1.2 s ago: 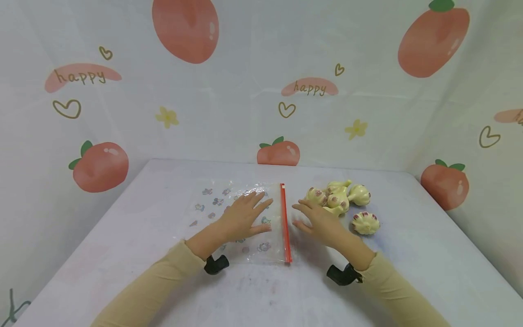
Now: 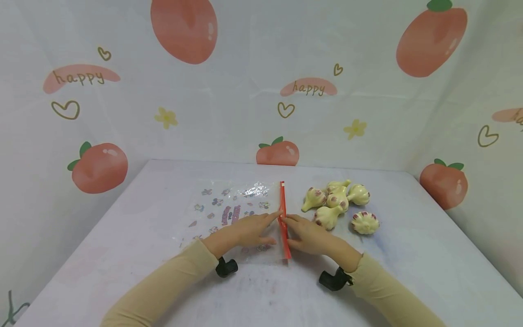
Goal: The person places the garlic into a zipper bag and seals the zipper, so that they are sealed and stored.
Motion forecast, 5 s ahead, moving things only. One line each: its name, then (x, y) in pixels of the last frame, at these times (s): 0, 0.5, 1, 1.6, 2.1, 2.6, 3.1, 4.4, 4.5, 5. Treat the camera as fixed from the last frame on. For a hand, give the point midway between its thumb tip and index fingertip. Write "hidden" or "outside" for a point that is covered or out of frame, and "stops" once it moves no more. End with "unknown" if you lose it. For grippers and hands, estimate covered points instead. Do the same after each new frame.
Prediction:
left hand: (278, 229) (273, 229) (271, 228) (264, 217) (261, 209) stops
right hand: (282, 232) (277, 237) (277, 238) (279, 239) (279, 238) (284, 226) (310, 206) (333, 209) (333, 208) (333, 203)

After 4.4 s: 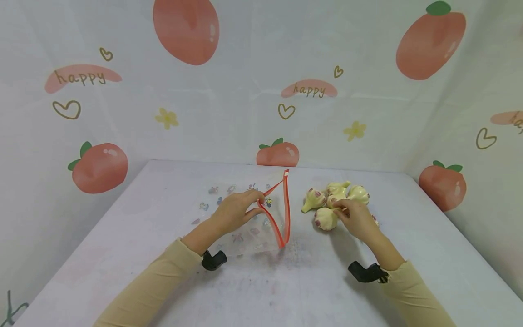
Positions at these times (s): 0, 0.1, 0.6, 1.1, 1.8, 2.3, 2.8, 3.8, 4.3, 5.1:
garlic bulb with purple spots: (326, 218) (326, 217) (324, 210) (321, 205) (313, 202) (304, 204) (297, 205) (281, 213) (275, 219) (267, 218)
left hand: (261, 210) (261, 210) (261, 209) (261, 209) (262, 208) (263, 208) (262, 208) (264, 207) (263, 202) (264, 195)
right hand: (334, 210) (334, 209) (334, 204) (331, 199) (323, 198) (314, 199) (307, 200) (288, 210) (283, 215) (279, 218)

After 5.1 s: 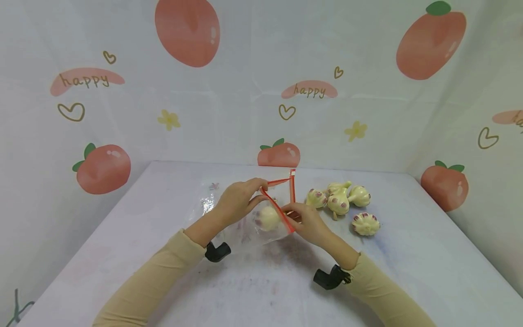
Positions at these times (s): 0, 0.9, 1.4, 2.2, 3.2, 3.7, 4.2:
garlic bulb with purple spots: (267, 218) (253, 224) stops
right hand: (280, 217) (287, 214) (302, 209) (335, 198) (356, 214) (355, 220) (356, 222)

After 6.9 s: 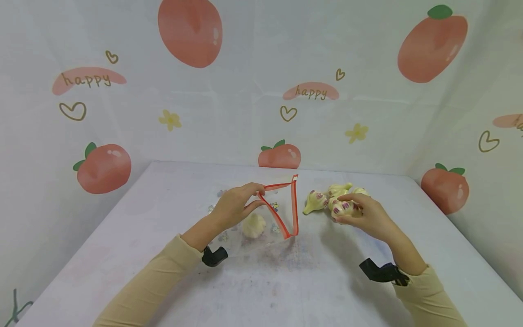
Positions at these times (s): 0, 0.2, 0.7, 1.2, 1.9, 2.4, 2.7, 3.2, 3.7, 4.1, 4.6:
garlic bulb with purple spots: (343, 210) (340, 211) (332, 212) (324, 213) (312, 213) (301, 215) (296, 216) (288, 217) (279, 223) (275, 225) (274, 225)
right hand: (336, 211) (333, 211) (324, 213) (316, 214) (305, 215) (293, 218) (286, 219) (281, 219) (278, 221) (270, 224) (270, 225)

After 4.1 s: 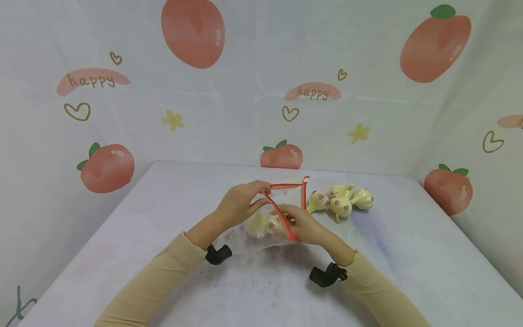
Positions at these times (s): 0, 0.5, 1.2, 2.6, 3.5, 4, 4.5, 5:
right hand: (272, 224) (271, 225) (280, 217) (323, 202) (345, 200) (341, 204) stops

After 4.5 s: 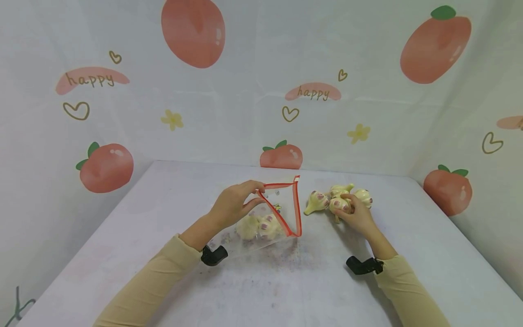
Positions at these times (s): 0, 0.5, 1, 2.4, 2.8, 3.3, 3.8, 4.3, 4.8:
garlic bulb with purple spots: (248, 227) (248, 227) (248, 227) (249, 227) (251, 227) (251, 227) (247, 224) (244, 226) (232, 230)
garlic bulb with purple spots: (270, 226) (270, 226) (270, 226) (272, 224) (272, 223) (273, 222) (270, 221) (266, 223) (256, 228)
garlic bulb with purple spots: (340, 206) (341, 206) (342, 204) (336, 197) (331, 197) (318, 201) (306, 202) (297, 209) (278, 224)
right hand: (337, 204) (338, 204) (342, 201) (334, 195) (328, 196) (315, 200) (305, 203) (296, 208) (293, 215)

